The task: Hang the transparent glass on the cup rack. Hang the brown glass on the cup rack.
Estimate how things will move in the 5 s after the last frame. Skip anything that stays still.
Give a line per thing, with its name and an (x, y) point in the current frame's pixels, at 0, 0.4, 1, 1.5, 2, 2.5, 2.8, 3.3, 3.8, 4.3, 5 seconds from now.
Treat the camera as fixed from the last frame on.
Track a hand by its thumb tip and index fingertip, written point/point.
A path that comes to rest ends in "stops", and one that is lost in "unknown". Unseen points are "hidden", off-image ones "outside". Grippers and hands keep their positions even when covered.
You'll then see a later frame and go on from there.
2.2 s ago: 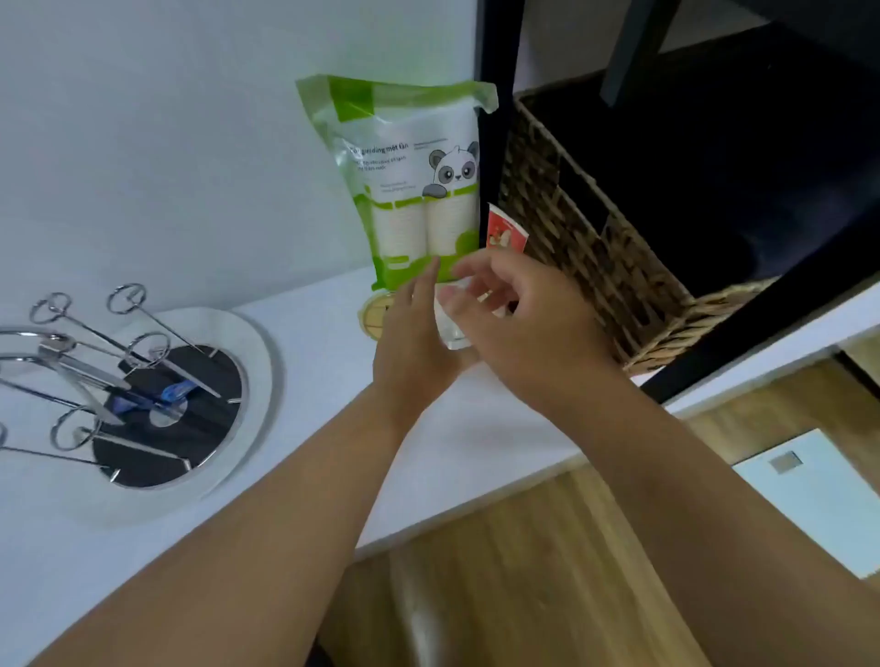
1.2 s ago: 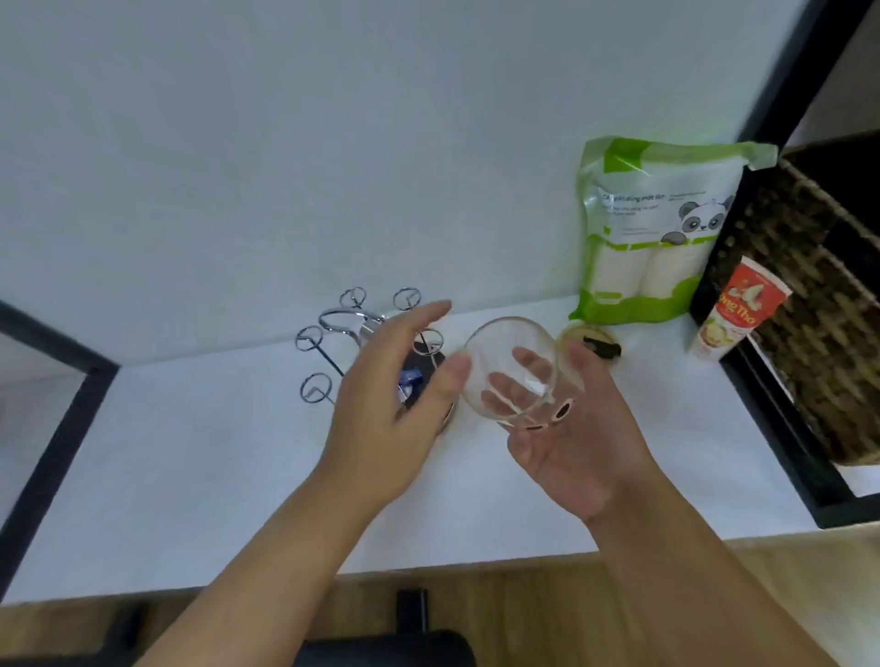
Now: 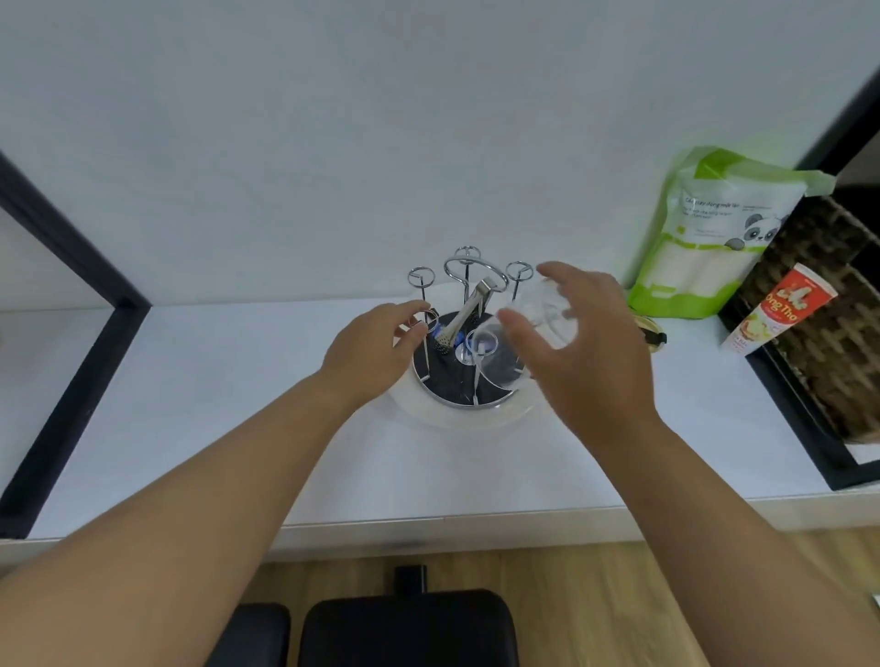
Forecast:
transparent glass: (523, 344) (466, 332) (459, 356) (465, 353) stops
left hand: (420, 323)/(428, 308) (416, 318)/(426, 301) (415, 319)/(425, 299) (415, 297)/(421, 267) unknown
right hand: (510, 308)/(540, 265) (437, 350)/(462, 296) (432, 376)/(452, 321) (463, 311)/(476, 269) unknown

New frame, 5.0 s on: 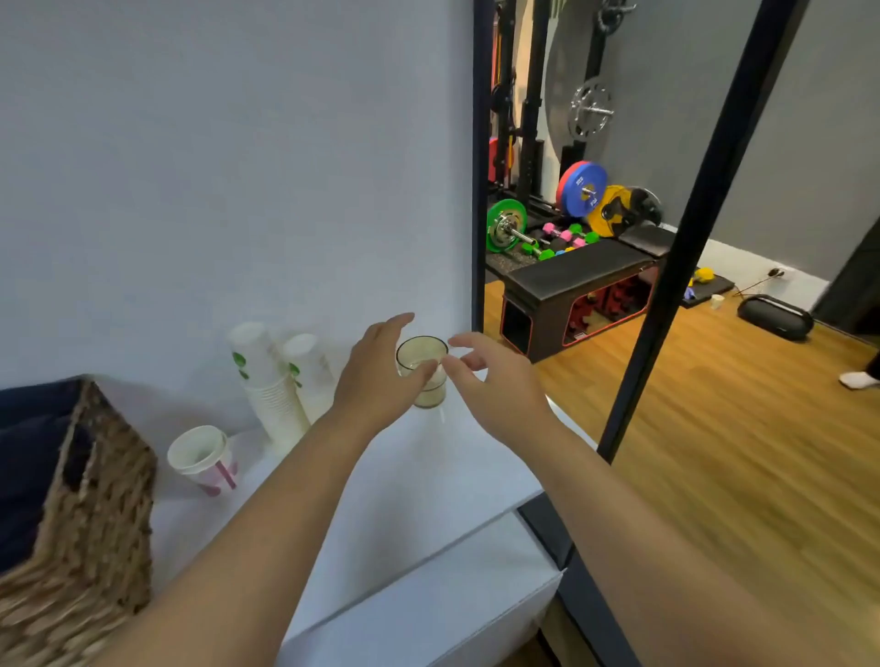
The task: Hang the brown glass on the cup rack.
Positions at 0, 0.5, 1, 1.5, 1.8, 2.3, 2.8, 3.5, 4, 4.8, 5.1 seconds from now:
pale brown glass: (424, 371) (430, 369) (425, 362) (344, 368) outside hidden hidden outside outside outside outside
left hand: (434, 358)/(410, 312) (467, 364)/(412, 318) (460, 360)/(407, 314) (407, 365)/(315, 274) outside unknown
right hand: (448, 354)/(449, 339) (485, 345)/(478, 333) (475, 336)/(471, 334) (373, 341)/(333, 357) outside unknown

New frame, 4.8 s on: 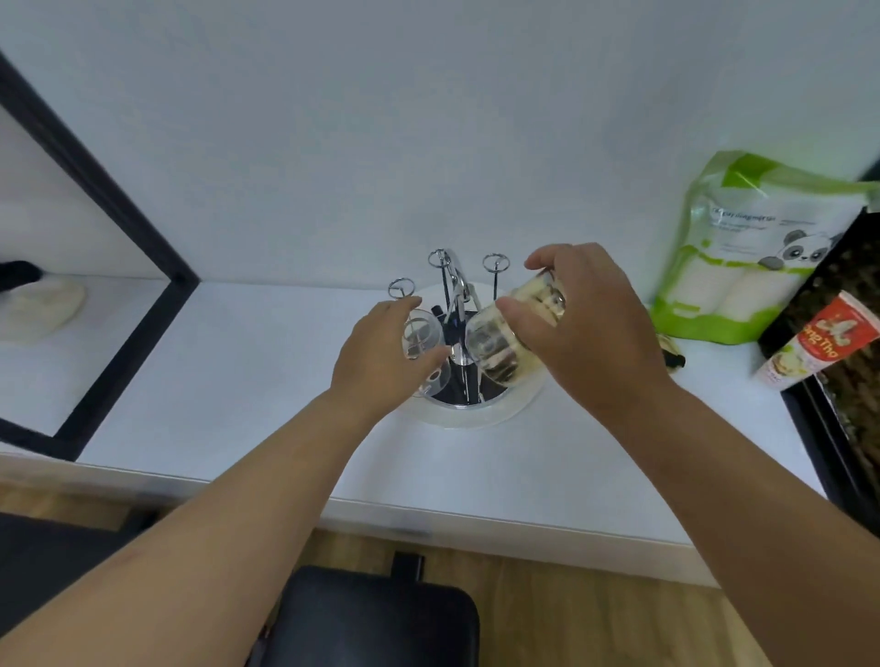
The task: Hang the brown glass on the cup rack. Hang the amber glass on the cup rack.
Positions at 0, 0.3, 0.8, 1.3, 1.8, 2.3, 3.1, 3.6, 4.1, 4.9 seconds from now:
transparent glass: (424, 347) (405, 338) (394, 333) (395, 329) (394, 333) (387, 309) (424, 254) (424, 254) hidden hidden
pale brown glass: (514, 327) (472, 333) (447, 355) (443, 365) (439, 362) (428, 355) (408, 337) (422, 340) (422, 340) hidden
chrome cup rack with round base: (463, 358) (448, 350) (433, 345) (433, 345) (435, 344) (440, 337) (455, 346) (466, 350) (466, 350) hidden
left hand: (447, 347)/(415, 297) (427, 342)/(403, 288) (424, 351)/(409, 279) (428, 347)/(416, 277) (424, 336)/(425, 280) (399, 306)/(407, 273) (424, 336)/(421, 305) (447, 288)/(451, 245) unknown
right hand: (507, 300)/(529, 266) (456, 326)/(469, 277) (432, 365)/(440, 303) (435, 381)/(424, 280) (426, 382)/(417, 275) (427, 383)/(429, 264) (462, 388)/(465, 295) (476, 318)/(483, 249) unknown

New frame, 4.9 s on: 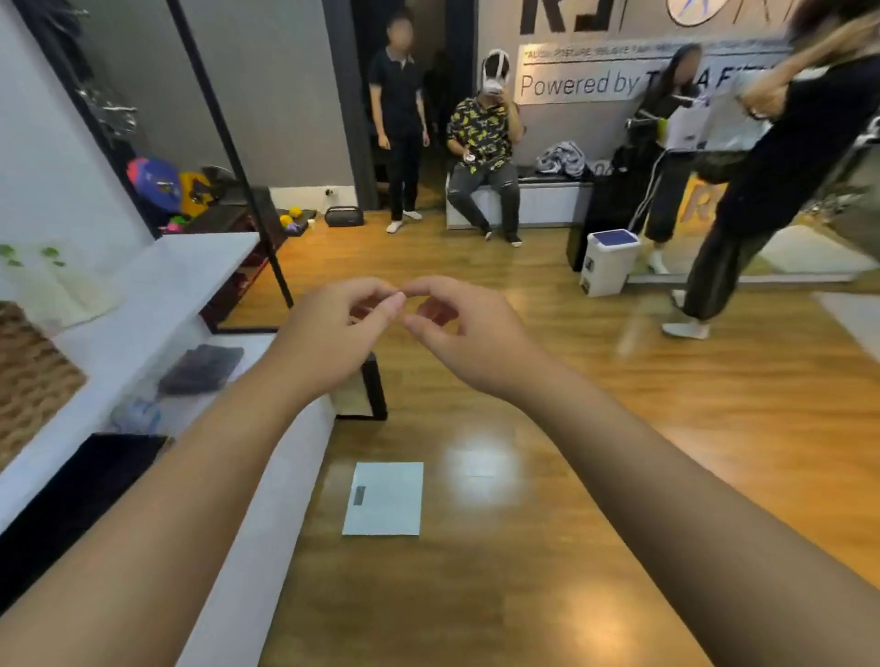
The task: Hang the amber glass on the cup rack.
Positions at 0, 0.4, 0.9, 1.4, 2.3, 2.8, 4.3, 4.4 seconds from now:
left hand: (401, 293)/(413, 299) (599, 225)/(601, 233) outside outside outside outside unknown
right hand: (404, 316)/(395, 289) (620, 235)/(623, 220) outside outside unknown

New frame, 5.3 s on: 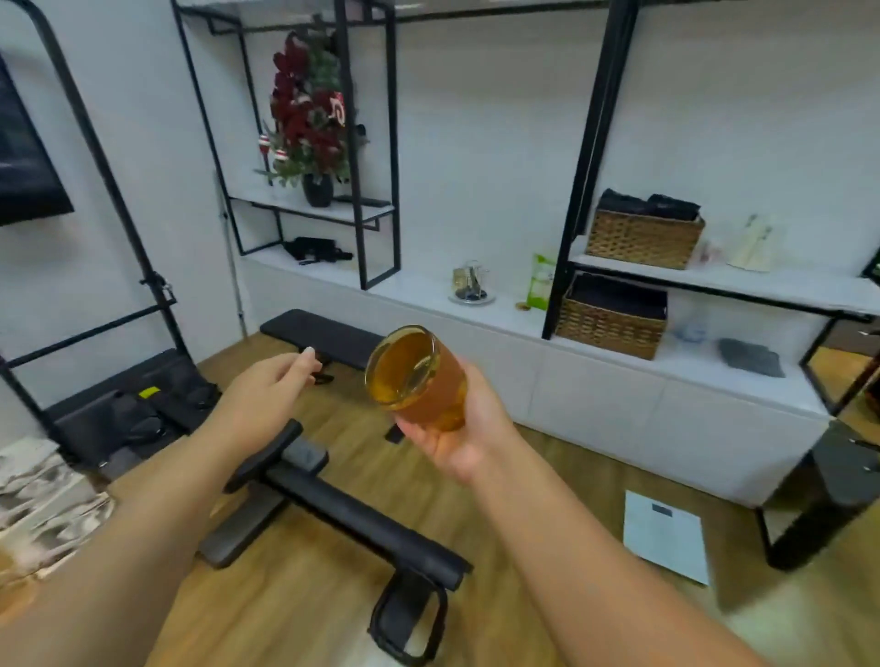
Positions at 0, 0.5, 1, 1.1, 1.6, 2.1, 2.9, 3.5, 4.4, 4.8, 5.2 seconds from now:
amber glass with brown sleeve: (417, 378) (597, 273) (599, 222) (591, 214) (541, 203) (513, 211) (483, 255) (466, 256) (463, 268) stops
left hand: (310, 344)/(327, 364) (541, 247)/(538, 255) (554, 215)/(547, 219) (548, 207)/(541, 210) (512, 196)/(509, 199) (498, 213)/(497, 217) (463, 261)/(466, 257) (463, 271)/(464, 269) stops
right hand: (439, 364)/(422, 382) (617, 265)/(597, 277) (611, 215)/(598, 226) (601, 208)/(588, 219) (550, 201)/(539, 212) (523, 214)/(514, 220) (496, 260)/(491, 263) (465, 262)/(473, 258) (461, 280)/(471, 268) (463, 281)/(471, 264) (470, 283)/(478, 267)

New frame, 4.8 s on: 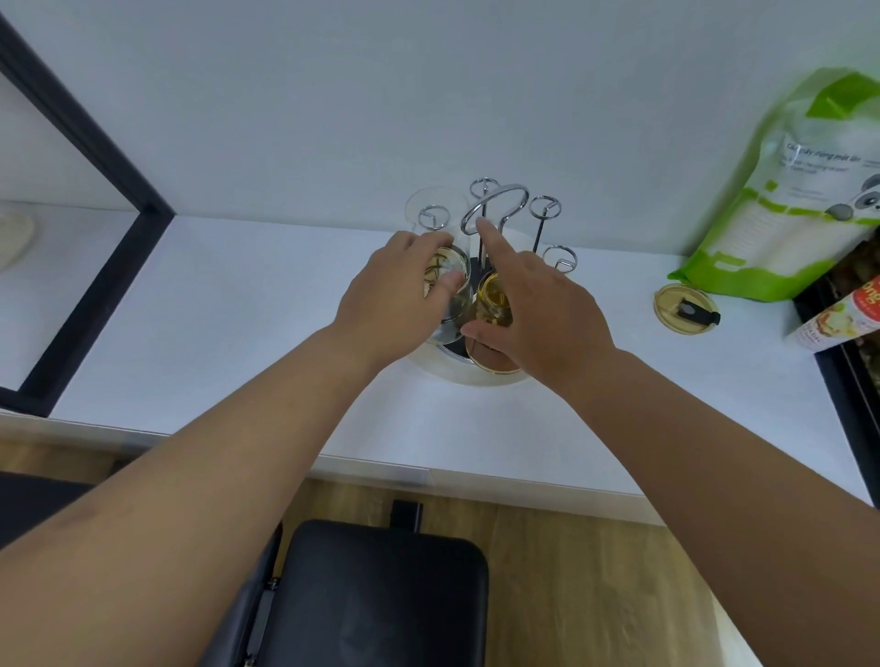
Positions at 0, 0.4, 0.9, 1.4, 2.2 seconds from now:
transparent glass: (435, 216) (418, 237) (442, 283) stops
pale brown glass: (447, 286) (467, 306) (490, 312) stops
amber glass with brown sleeve: (495, 319) (535, 307) (565, 294) (579, 269) (579, 269)
chrome cup rack with round base: (473, 305) (493, 301) stops
left hand: (456, 266)/(447, 233) (485, 289)/(467, 255) (503, 287)/(470, 245) (496, 331)/(464, 226) (486, 348)/(457, 231)
right hand: (465, 326)/(484, 220) (505, 323)/(516, 221) (544, 304)/(535, 233) (526, 326)/(534, 230) (482, 342)/(504, 264)

